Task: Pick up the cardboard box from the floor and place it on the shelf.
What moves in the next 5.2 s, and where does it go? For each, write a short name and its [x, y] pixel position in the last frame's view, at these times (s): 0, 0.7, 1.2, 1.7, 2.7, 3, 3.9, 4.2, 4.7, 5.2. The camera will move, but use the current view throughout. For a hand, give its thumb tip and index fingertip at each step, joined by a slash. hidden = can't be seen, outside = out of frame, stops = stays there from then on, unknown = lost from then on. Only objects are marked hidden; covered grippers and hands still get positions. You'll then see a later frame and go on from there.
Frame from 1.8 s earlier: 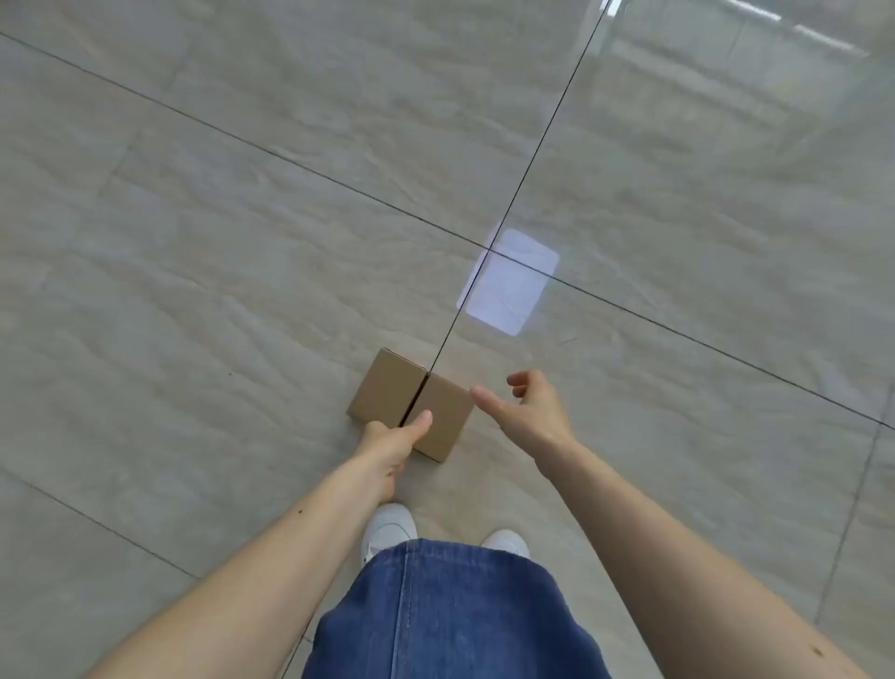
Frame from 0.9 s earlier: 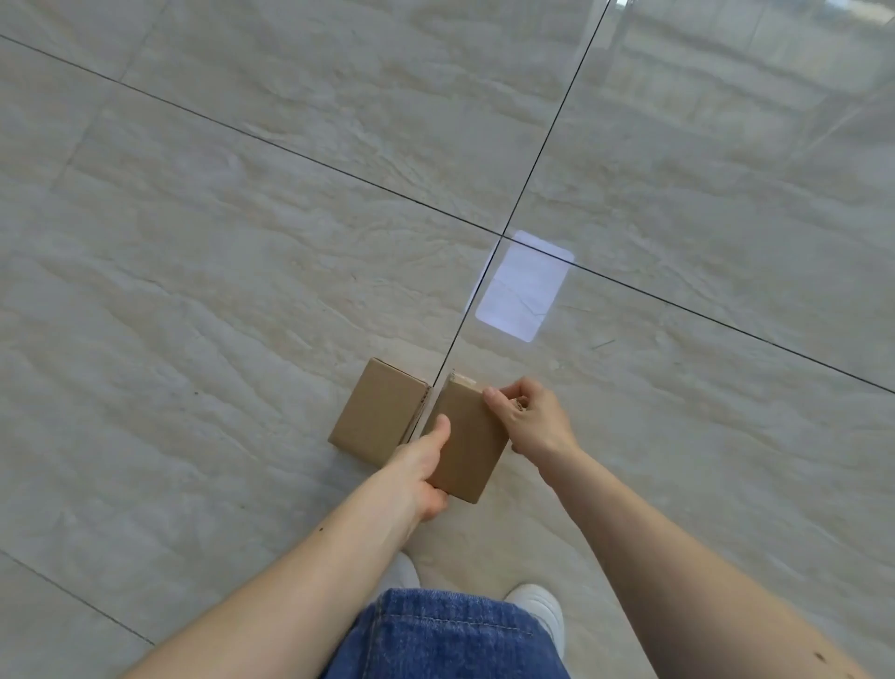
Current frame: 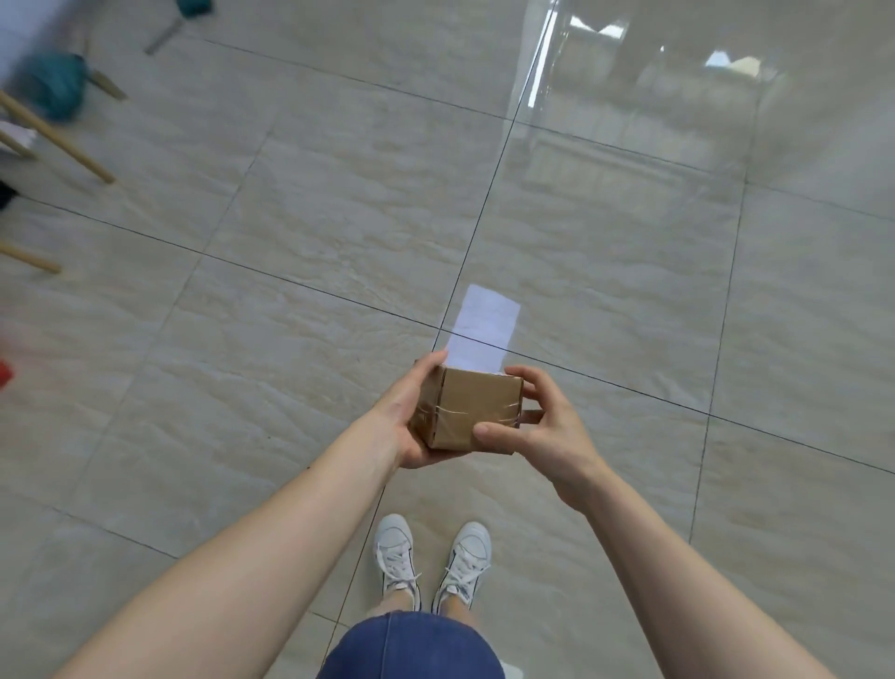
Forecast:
small cardboard box with white label: [471, 410] [532, 285] [604, 249] [699, 221] [893, 228] [859, 158] hidden hidden hidden outside
left hand: [456, 346]/[470, 391] [552, 243]/[478, 265] [594, 79]/[499, 185] [665, 25]/[513, 171] outside/[674, 133] [818, 58]/[674, 88] unknown
right hand: [475, 432]/[498, 375] [591, 245]/[599, 269] [734, 197]/[681, 209] outside/[790, 203] outside outside/[890, 126] unknown

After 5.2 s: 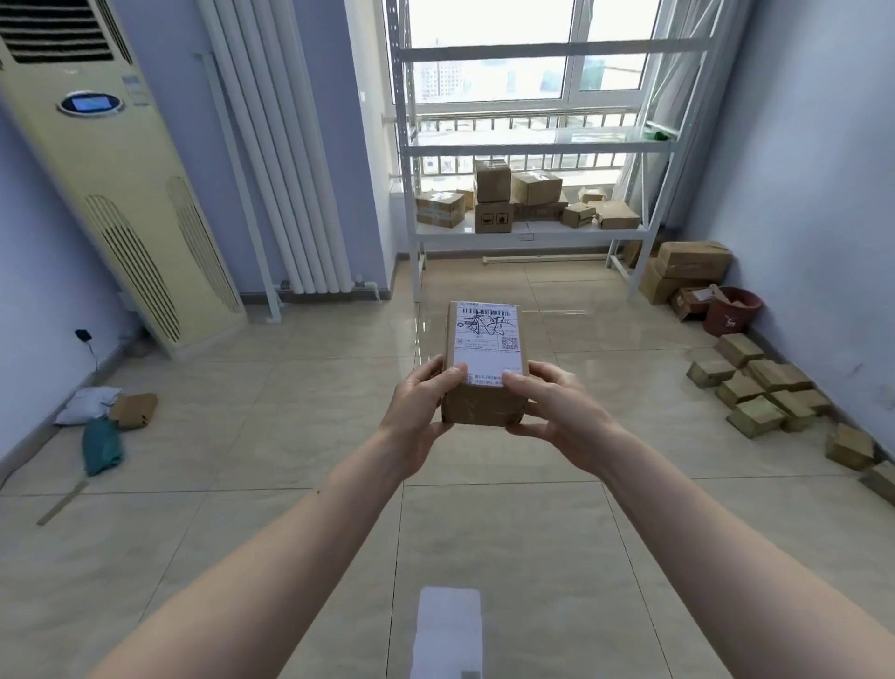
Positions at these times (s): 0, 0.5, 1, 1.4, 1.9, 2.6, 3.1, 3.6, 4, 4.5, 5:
small cardboard box with white label: [484, 363] [486, 269] [476, 213] [460, 181] [458, 161] [449, 138] stops
left hand: [466, 366]/[464, 356] [479, 270]/[479, 259] [471, 213]/[472, 206] [454, 179]/[455, 174] [454, 159]/[454, 156] [444, 137]/[440, 135] [446, 130]/[444, 130] [450, 121]/[445, 128] [444, 124]/[444, 126] [445, 130]/[445, 133] [446, 125]/[438, 135]
right hand: [498, 376]/[512, 363] [496, 272]/[506, 274] [483, 210]/[491, 217] [466, 179]/[474, 186] [463, 158]/[470, 163] [453, 135]/[459, 141] [453, 129]/[458, 133] [456, 122]/[459, 127] [451, 122]/[455, 127] [451, 127]/[455, 132] [450, 129]/[457, 132]

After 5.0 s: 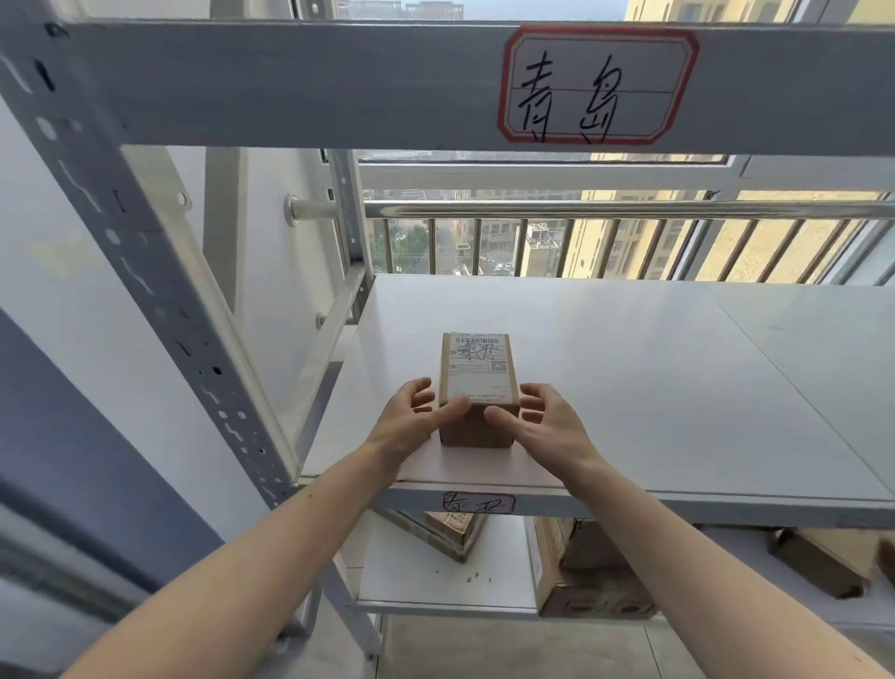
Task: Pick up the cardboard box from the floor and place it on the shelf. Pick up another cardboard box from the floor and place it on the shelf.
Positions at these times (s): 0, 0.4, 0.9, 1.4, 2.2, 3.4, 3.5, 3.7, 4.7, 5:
small cardboard box with white label: [477, 388] [473, 385] [473, 353] [471, 335] [463, 348] [463, 348] [463, 348] hidden hidden hidden
left hand: [472, 403]/[433, 381] [458, 431]/[448, 387] [454, 393]/[453, 361] [450, 373]/[450, 349] [440, 375]/[420, 359] outside outside outside unknown
right hand: [488, 411]/[515, 387] [489, 425]/[507, 386] [488, 387]/[503, 354] [485, 364]/[500, 334] [496, 386]/[520, 369] [253, 645]/[253, 631] outside outside unknown

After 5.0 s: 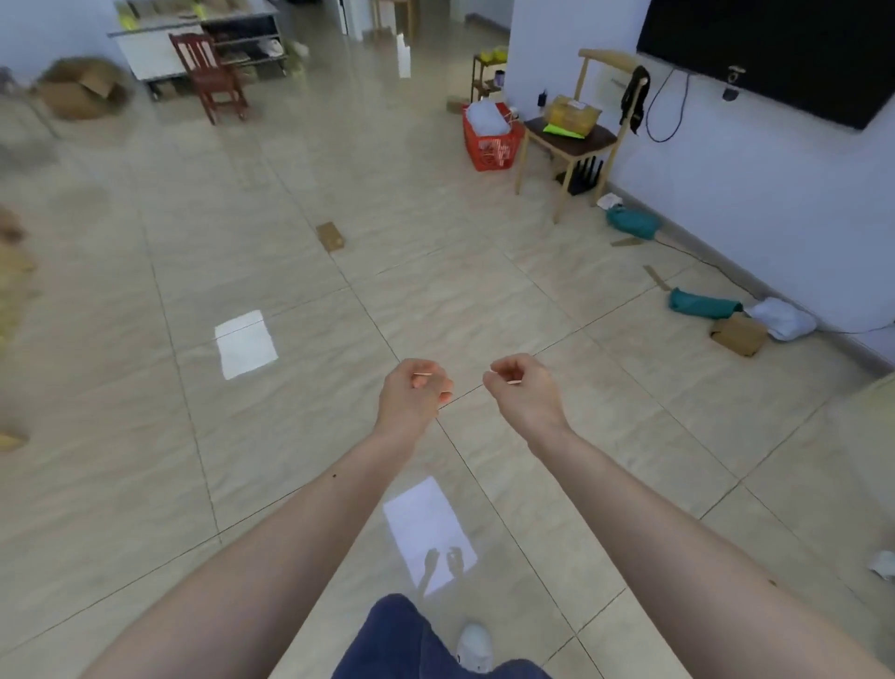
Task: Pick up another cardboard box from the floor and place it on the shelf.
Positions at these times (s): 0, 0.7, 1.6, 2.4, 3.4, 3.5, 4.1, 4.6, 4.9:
left hand: [439, 368]/[439, 368] [290, 256]/[290, 256] [215, 150]/[218, 152] [190, 95]/[191, 91] [229, 54]/[228, 54] [241, 51]/[241, 53] [299, 43]/[298, 45] [309, 59]/[307, 57] [300, 82]/[301, 87]
right hand: [487, 373]/[490, 367] [325, 256]/[327, 253] [243, 152]/[247, 152] [214, 100]/[218, 102] [240, 70]/[244, 71] [250, 68]/[253, 69] [293, 59]/[295, 62] [287, 70]/[287, 68] [279, 90]/[279, 89]

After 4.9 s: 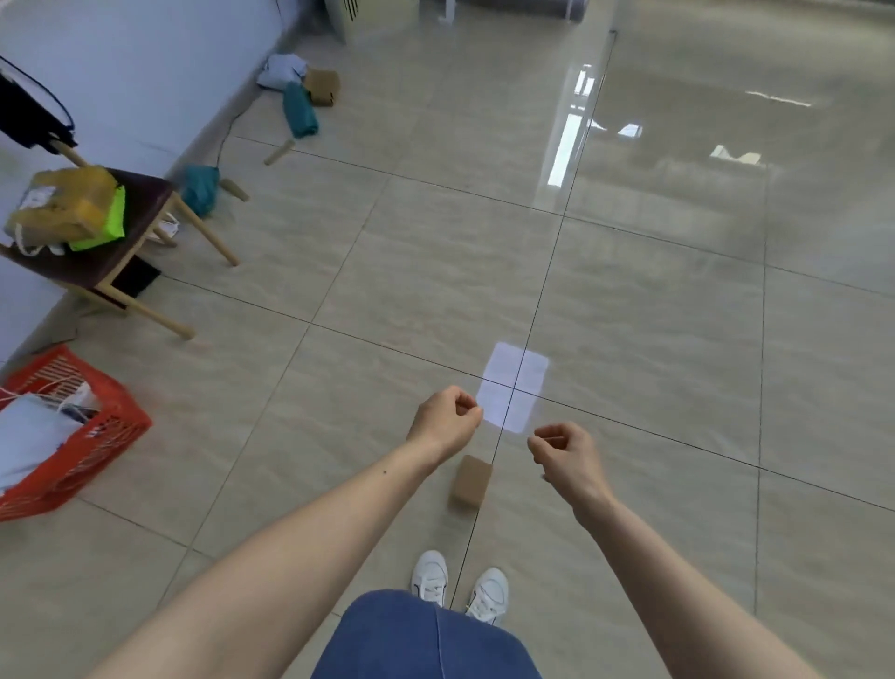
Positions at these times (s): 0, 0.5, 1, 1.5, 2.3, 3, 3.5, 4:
small cardboard box with white label: [471, 482] [471, 482] [471, 482] [472, 482] [498, 454] [535, 417] [562, 433] [585, 421]
left hand: [476, 408]/[477, 410] [467, 463]/[466, 464] [469, 464]/[464, 460] [472, 465]/[467, 462] [494, 435]/[482, 436] [528, 409]/[504, 393] [550, 442]/[539, 391] [581, 382]/[561, 365]
right hand: [529, 438]/[531, 436] [505, 474]/[508, 472] [489, 473]/[497, 478] [482, 472]/[485, 480] [513, 442]/[514, 459] [549, 429]/[572, 408] [591, 394]/[602, 406] [619, 399]/[632, 391]

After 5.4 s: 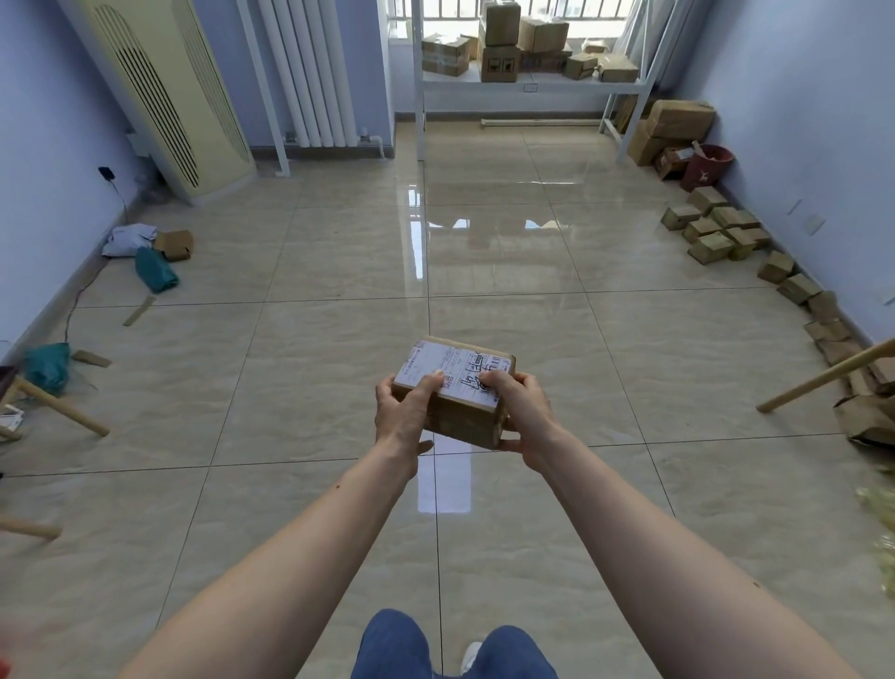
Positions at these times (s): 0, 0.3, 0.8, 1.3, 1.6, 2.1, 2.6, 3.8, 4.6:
small cardboard box with white label: [454, 391] [452, 384] [465, 398] [469, 397] [465, 394] [477, 390] [470, 358] [464, 234] [458, 113]
left hand: [442, 374]/[407, 378] [445, 369]/[416, 383] [448, 385]/[426, 386] [451, 379]/[411, 379] [449, 381]/[430, 388] [459, 379]/[446, 379] [462, 350]/[430, 345] [454, 224]/[451, 226] [450, 99]/[452, 101]
right hand: [481, 376]/[495, 378] [476, 372]/[501, 386] [490, 380]/[503, 389] [483, 381]/[499, 391] [478, 375]/[504, 385] [484, 369]/[499, 371] [484, 353]/[496, 357] [476, 225]/[485, 235] [467, 108]/[474, 122]

